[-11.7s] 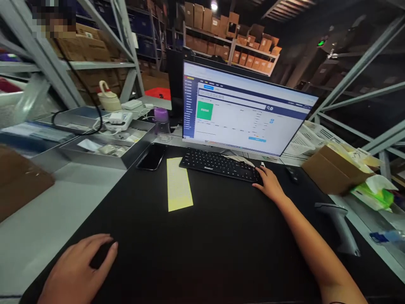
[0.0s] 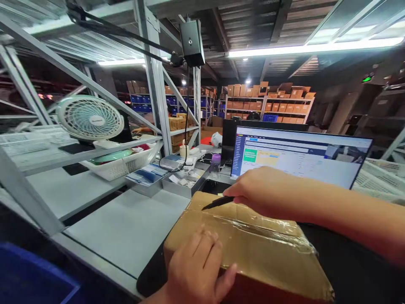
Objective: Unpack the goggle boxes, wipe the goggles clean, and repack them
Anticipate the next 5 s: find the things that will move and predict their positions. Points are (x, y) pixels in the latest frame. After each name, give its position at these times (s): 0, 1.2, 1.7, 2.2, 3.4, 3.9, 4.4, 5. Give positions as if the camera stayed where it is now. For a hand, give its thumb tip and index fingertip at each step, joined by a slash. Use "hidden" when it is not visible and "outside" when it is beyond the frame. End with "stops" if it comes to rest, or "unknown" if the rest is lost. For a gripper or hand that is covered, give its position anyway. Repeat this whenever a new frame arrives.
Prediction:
brown cardboard shipping box: (247, 253) (246, 248) (242, 247) (238, 233) (235, 254) (253, 254) (253, 258) (254, 262)
black utility knife: (218, 203) (202, 204) (244, 212) (305, 225) (304, 216) (339, 255) (330, 238) (339, 281)
left hand: (230, 260)/(223, 242) (230, 255)/(221, 248) (228, 255)/(220, 247) (242, 246)/(228, 236) (272, 258)/(245, 237) (256, 219)/(243, 227) unknown
right hand: (240, 198)/(234, 203) (228, 201)/(222, 206) (266, 207)/(266, 216) (338, 223)/(329, 234) (297, 231)/(293, 206) (353, 249)/(333, 241) (347, 235)/(323, 236) (362, 254)/(333, 254)

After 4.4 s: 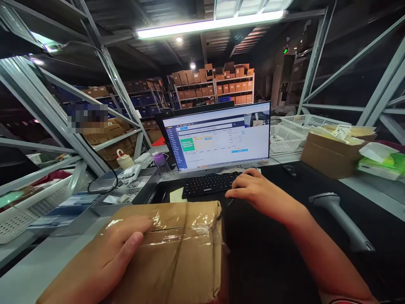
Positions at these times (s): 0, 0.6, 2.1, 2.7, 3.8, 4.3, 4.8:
brown cardboard shipping box: (155, 257) (158, 260) (145, 272) (134, 277) (138, 281) outside outside
black utility knife: (232, 201) (227, 236) hidden hidden hidden (155, 270) (131, 298)
right hand: (243, 193)/(226, 202) (244, 205)/(226, 216) (253, 197)/(230, 189) (266, 226)/(243, 239) (229, 196)/(222, 187) outside/(145, 265) outside/(125, 292)

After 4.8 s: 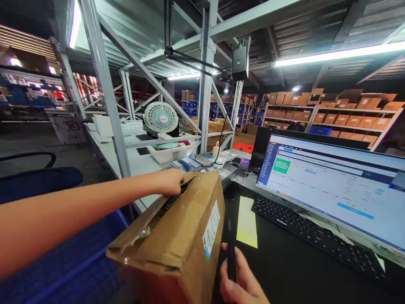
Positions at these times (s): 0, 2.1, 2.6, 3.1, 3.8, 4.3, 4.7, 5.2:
brown cardboard shipping box: (177, 245) hidden hidden (167, 220) (169, 210) (170, 216) (171, 222) (178, 217)
black utility knife: (231, 258) (312, 226) hidden hidden hidden hidden hidden hidden
white and black goggle box: hidden hidden hidden (178, 199) (178, 196) (186, 203) (190, 206) (187, 203)
right hand: (228, 287)/(222, 247) (315, 236)/(312, 228) outside (334, 215)/(333, 219) (191, 205)/(191, 205) (238, 232)/(235, 228) (219, 235)/(226, 231) (219, 219)/(211, 204)

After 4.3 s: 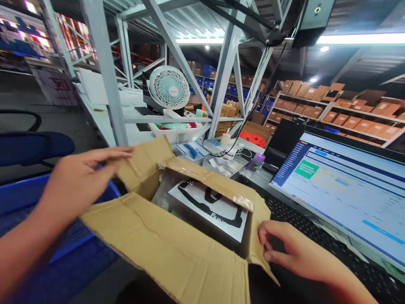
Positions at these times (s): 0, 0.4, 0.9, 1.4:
brown cardboard shipping box: (187, 228) (184, 230) (196, 229) (201, 223)
left hand: (123, 161)/(130, 158) (132, 193)/(149, 185) (139, 214)/(152, 174) (162, 239)/(166, 213)
right hand: (270, 254)/(266, 249) (242, 250)/(251, 247) (254, 242)/(242, 220) (253, 185)/(245, 168)

